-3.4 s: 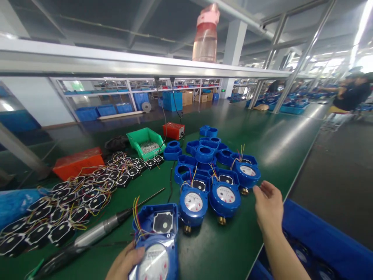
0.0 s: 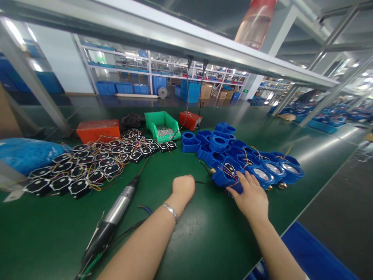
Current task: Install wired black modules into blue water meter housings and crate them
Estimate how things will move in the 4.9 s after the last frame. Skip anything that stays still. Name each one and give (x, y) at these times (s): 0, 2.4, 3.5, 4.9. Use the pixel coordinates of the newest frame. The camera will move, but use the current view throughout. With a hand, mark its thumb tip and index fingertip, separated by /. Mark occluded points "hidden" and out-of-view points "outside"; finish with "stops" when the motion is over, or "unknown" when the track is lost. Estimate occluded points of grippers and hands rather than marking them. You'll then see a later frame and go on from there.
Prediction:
blue plastic meter housing: (232, 184) (171, 208) (199, 194) (124, 240)
left hand: (191, 182)/(187, 180) outside (106, 233)/(107, 236) (112, 244)/(113, 240)
right hand: (231, 186)/(238, 173) (117, 222)/(111, 200) (192, 184)/(187, 180) (153, 216)/(152, 203)

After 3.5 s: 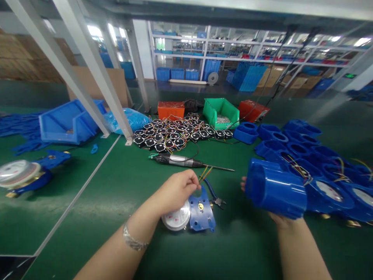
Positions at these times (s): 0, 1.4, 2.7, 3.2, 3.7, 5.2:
water meter body with white dial: (185, 213) (189, 222) (181, 209) (181, 216) (182, 212) (183, 221)
blue plastic meter housing: (275, 189) (206, 195) (196, 201) (197, 214) (193, 213) (188, 208)
left hand: (196, 185)/(197, 187) (204, 194)/(201, 192) (176, 195)/(179, 174) (175, 208)/(182, 187) (173, 206)/(184, 188) (192, 202)/(185, 173)
right hand: (266, 177)/(254, 172) (229, 189)/(219, 180) (199, 178)/(203, 184) (210, 177)/(204, 183) (215, 180)/(209, 184) (204, 203)/(202, 186)

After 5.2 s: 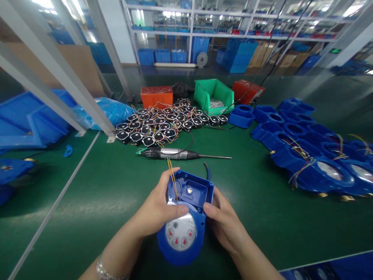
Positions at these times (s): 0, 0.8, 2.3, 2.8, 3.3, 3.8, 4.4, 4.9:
blue-handled cutting pliers: (208, 173) (207, 177) (181, 177) (184, 178) (190, 175) (217, 187) (227, 198) (227, 198)
water meter body with white dial: (181, 229) (189, 231) (191, 233) (191, 233) (191, 233) (192, 229) (192, 212) (191, 214)
blue plastic meter housing: (185, 214) (189, 219) (189, 220) (189, 219) (189, 219) (190, 211) (189, 199) (188, 200)
wired black module: (223, 119) (223, 119) (223, 119) (223, 119) (223, 119) (223, 119) (225, 119) (232, 123)
left hand: (190, 206)/(179, 170) (174, 185)/(174, 172) (168, 189)/(170, 174) stops
right hand: (204, 205)/(199, 181) (203, 187)/(208, 166) (189, 187)/(192, 155) (188, 187)/(194, 157) (202, 183)/(213, 148) (219, 196)/(214, 174) (221, 118)/(226, 117) (230, 126)/(235, 122)

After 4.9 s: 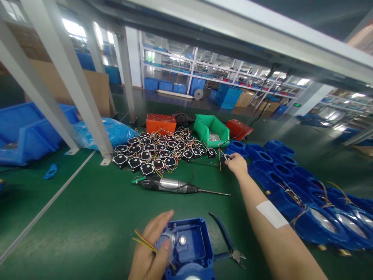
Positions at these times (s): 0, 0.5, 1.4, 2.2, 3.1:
water meter body with white dial: (191, 274) outside outside stops
blue plastic meter housing: (188, 251) (191, 276) outside stops
wired black module: (228, 158) (211, 206) (193, 243) (193, 242) (190, 239)
left hand: (167, 238)/(172, 215) (171, 238)/(172, 207) (154, 264)/(150, 256) (161, 236)/(154, 254) (200, 248)/(194, 223)
right hand: (227, 161)/(230, 157) (216, 219)/(213, 202) (206, 251)/(193, 240) (207, 248)/(193, 243) (182, 197)/(173, 200)

